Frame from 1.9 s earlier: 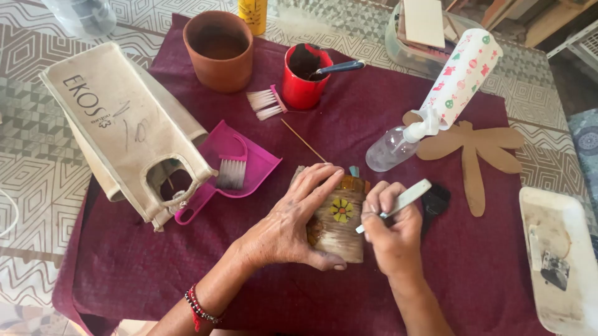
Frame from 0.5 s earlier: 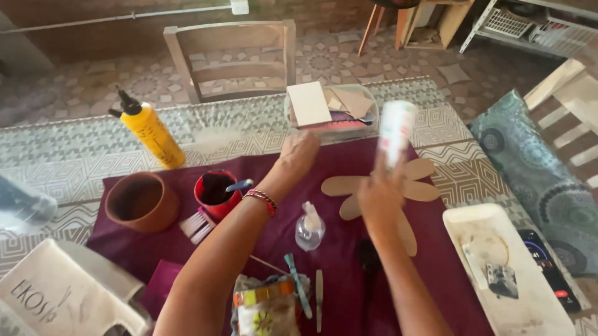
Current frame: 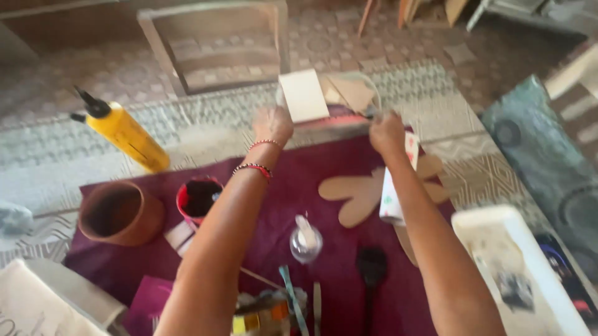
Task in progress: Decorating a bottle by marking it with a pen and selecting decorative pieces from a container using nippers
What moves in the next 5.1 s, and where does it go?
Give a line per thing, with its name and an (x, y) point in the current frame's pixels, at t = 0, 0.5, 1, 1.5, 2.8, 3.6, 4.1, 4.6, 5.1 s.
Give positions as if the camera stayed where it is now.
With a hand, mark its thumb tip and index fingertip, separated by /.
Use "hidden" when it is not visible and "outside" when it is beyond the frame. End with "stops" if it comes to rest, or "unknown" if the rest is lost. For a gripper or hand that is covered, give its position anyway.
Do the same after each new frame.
clear plastic tub of tile pieces: (329, 103) (328, 101) (325, 121) (321, 183) (322, 191) (316, 192) stops
stack of large white and beige tiles: (320, 95) (319, 94) (314, 114) (309, 175) (303, 187) (306, 185) (308, 187) (315, 192) (321, 193)
left hand: (286, 117)/(282, 121) (285, 92)/(280, 105) (285, 114)/(270, 125) (293, 201)/(287, 199) (297, 228)/(278, 183) (315, 219)/(286, 182) (319, 230)/(290, 184) (303, 204)/(276, 168) (313, 202)/(277, 169)
right hand: (376, 116)/(381, 116) (371, 119)/(378, 101) (375, 141)/(380, 120) (374, 210)/(379, 182) (380, 264)/(349, 236) (331, 171)/(348, 153) (322, 185)/(349, 161) (315, 191)/(350, 159) (344, 189)/(343, 175)

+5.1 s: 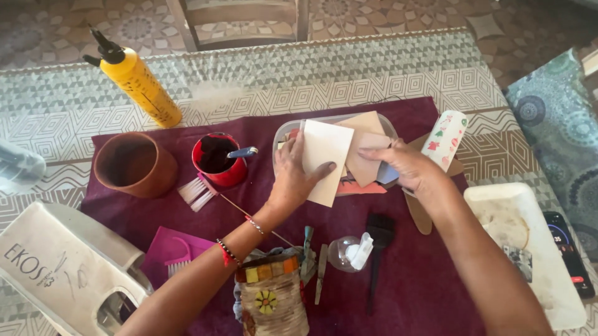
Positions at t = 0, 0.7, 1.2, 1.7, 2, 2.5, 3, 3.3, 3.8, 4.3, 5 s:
stack of large white and beige tiles: (341, 159) (428, 174) (466, 267) (450, 251) (436, 252) stops
left hand: (335, 165)/(299, 130) (422, 172)/(403, 114) (445, 248)/(484, 217) (422, 216)/(452, 216) (317, 169)/(348, 170) (303, 185)/(311, 184) (303, 184)/(299, 182) (285, 170)/(287, 164) (281, 171)/(280, 161) (277, 168)/(278, 159) (275, 171)/(275, 165)
right hand: (365, 156)/(364, 143) (438, 180)/(446, 172) (482, 292)/(493, 288) (465, 278)/(474, 282) (429, 239)/(443, 226) (359, 198)/(350, 192) (310, 182)/(297, 165) (314, 175)/(322, 163) (300, 187)/(296, 173) (305, 174)/(314, 171) (293, 168)/(297, 161)

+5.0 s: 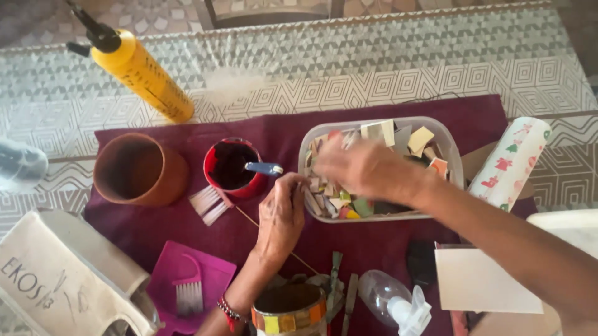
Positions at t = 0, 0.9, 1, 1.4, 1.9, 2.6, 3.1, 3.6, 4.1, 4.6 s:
maroon tile: hidden hidden (371, 157) (371, 157) (371, 157) (381, 135) (368, 137) stops
left hand: (302, 187)/(302, 180) (294, 189)/(293, 180) (291, 189)/(289, 181) (297, 189)/(297, 184) (304, 188)/(301, 180) stops
right hand: (324, 183)/(329, 173) (331, 201)/(312, 193) (319, 212)/(305, 204) (313, 212)/(322, 207) (317, 218)/(328, 209) (354, 197)/(362, 202) (331, 196)/(339, 201) (344, 208)/(358, 196) (350, 196)/(376, 195) (319, 168)/(316, 159)

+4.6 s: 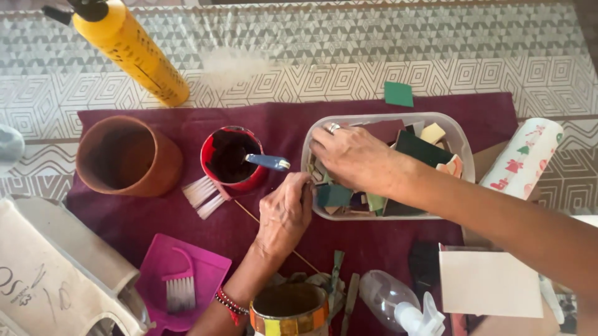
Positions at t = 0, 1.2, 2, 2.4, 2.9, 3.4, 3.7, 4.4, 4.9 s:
maroon tile: (385, 131) (393, 131) (405, 127) stops
light green tile: (377, 201) (377, 201) (377, 201) (377, 201) (377, 201) (377, 201) (377, 201) (377, 201) (398, 189)
left hand: (310, 183)/(311, 175) (310, 183)/(312, 175) (310, 185)/(311, 175) (311, 184)/(311, 174) (310, 183)/(311, 174) (312, 186)/(312, 176) (311, 186)/(312, 175) (312, 185)/(315, 176) (332, 188)/(348, 190)
right hand: (325, 161)/(323, 151) (353, 186)/(328, 166) (350, 191)/(342, 177) (375, 184)/(374, 185) (382, 193)/(369, 195) (349, 197)/(322, 178) (344, 149)/(325, 160) (339, 158)/(326, 146) (373, 218)/(367, 216)

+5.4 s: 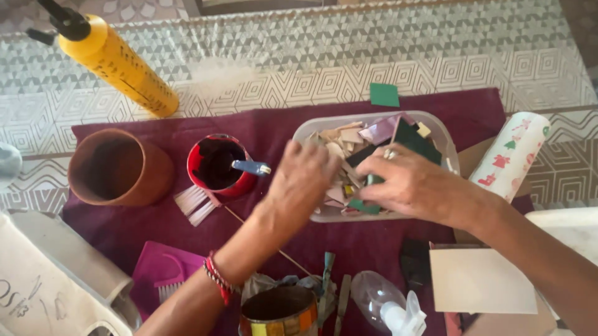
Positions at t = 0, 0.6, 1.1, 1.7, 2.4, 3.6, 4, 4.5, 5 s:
large dark green tile: (416, 143) (419, 136) (420, 137) (422, 137) (432, 132) (438, 126) (442, 123) stops
light green tile: (375, 179) (380, 168) (377, 169) (382, 168) (399, 163) (407, 161) (411, 162) (404, 162) (406, 164)
left hand: (326, 172)/(334, 163) (324, 174)/(346, 160) (319, 159)/(338, 140) (330, 198)/(349, 202) (357, 206)/(370, 205) (320, 206)/(320, 213) (328, 180)/(324, 180) (346, 201)/(355, 210) (311, 193)/(310, 207)
right hand: (362, 200)/(370, 196) (372, 183)/(364, 183) (358, 184)/(363, 178) (362, 178)/(361, 174) (378, 173)/(369, 171) (385, 167)/(375, 168) (388, 170)/(377, 171) stops

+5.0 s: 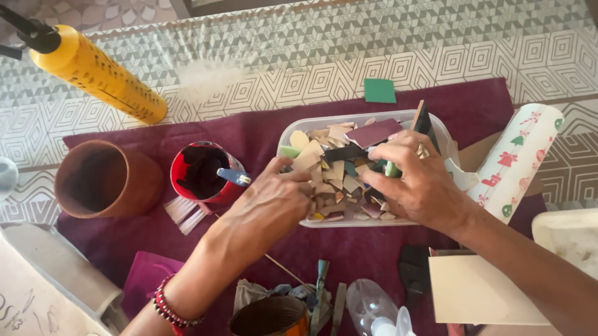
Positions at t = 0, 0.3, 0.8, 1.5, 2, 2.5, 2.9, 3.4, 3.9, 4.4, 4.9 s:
large dark green tile: (424, 124) (425, 124) (407, 147) (406, 146) (346, 165) (322, 167) (322, 167) (322, 167) (300, 160) (295, 158) (295, 158)
light green tile: (392, 169) (391, 169) (370, 165) (344, 159) (305, 157) (338, 169) stops
white and orange ceramic shard: (462, 175) (462, 175) (462, 175) (460, 182) (451, 183) hidden hidden hidden hidden hidden hidden
left hand: (298, 199)/(297, 215) (293, 203)/(292, 219) (347, 189)/(341, 204) (424, 199)/(459, 163) (363, 202)/(376, 157) (399, 179)/(448, 179) (437, 202)/(445, 186) (431, 207)/(433, 189) (398, 207)/(380, 196) (383, 220)/(375, 211) (409, 174)/(408, 177)
right hand: (373, 177)/(361, 172) (371, 178)/(362, 175) (344, 181)/(307, 157) (453, 195)/(460, 161) (458, 199)/(455, 177) (396, 251)/(367, 221) (465, 210)/(451, 202) (474, 208)/(450, 210) (475, 205)/(448, 205) (472, 210)/(445, 204) (441, 228)/(435, 212)

